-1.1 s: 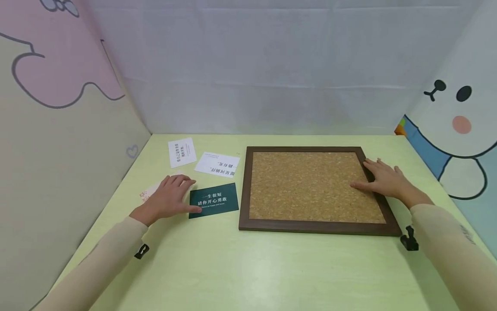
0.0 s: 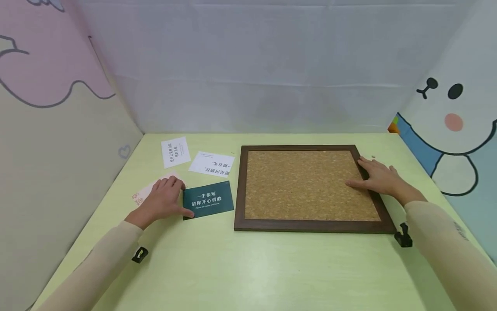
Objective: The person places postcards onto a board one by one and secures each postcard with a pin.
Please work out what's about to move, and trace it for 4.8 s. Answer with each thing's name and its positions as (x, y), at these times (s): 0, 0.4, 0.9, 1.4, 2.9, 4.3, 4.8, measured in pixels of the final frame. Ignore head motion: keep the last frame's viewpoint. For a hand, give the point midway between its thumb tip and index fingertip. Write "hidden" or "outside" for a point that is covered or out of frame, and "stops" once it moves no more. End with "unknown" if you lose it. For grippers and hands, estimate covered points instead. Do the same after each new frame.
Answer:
dark green postcard: (208, 200) (207, 197) (206, 196) (205, 192) (200, 172) (266, 156) (271, 161)
left hand: (187, 204) (185, 200) (180, 191) (177, 186) (175, 156) (245, 142) (250, 149)

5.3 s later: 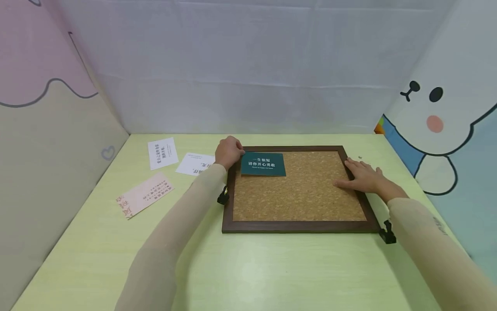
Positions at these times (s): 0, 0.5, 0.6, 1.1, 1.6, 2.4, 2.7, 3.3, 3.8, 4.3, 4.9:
left hand: (243, 152) (244, 152) (243, 151) (246, 160) stops

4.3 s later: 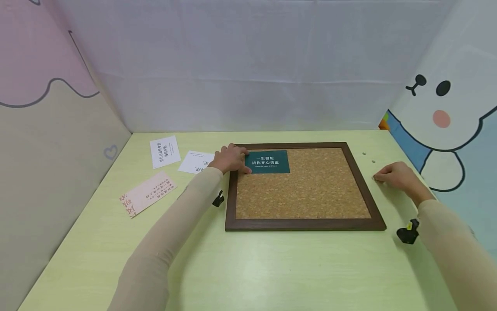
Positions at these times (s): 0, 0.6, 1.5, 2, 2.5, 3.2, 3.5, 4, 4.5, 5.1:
small metal thumbtack: (373, 177) (374, 177) (372, 179) (371, 172) (369, 163) (359, 155) (344, 150) (311, 147) (289, 150) (284, 152)
right hand: (376, 178) (375, 175) (373, 180) (372, 170) (369, 160) (358, 153) (345, 149) (312, 147) (292, 150) (286, 151)

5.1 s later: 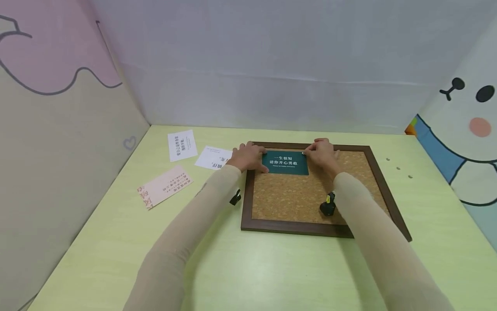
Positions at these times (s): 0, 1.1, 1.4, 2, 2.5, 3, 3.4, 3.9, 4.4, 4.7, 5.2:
left hand: (267, 161) (267, 160) (267, 161) (267, 161) (266, 161) (266, 160) (266, 161) (247, 161) (195, 163) (177, 171) (178, 177)

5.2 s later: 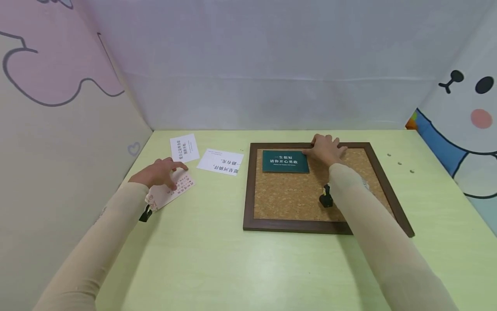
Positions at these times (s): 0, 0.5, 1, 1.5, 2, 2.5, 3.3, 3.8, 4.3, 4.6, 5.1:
pink postcard: (169, 188) (170, 190) (171, 193) (173, 193) (181, 191) (187, 189) (186, 189) (186, 187) (184, 185) (182, 182) (182, 177)
left hand: (180, 180) (181, 180) (177, 182) (173, 184) (176, 184) (174, 186) (170, 188) (166, 188) (160, 183) (156, 177) (156, 171)

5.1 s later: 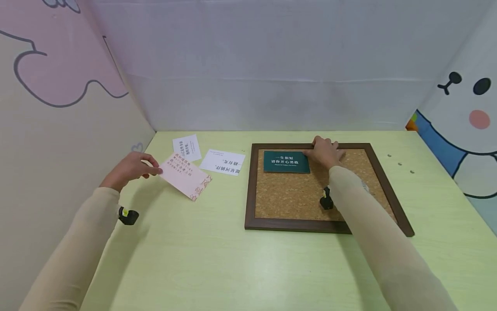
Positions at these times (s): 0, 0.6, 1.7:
pink postcard: (185, 176) (190, 150) (229, 137)
left hand: (159, 171) (162, 159) (206, 147)
right hand: (307, 148) (308, 148) (335, 143)

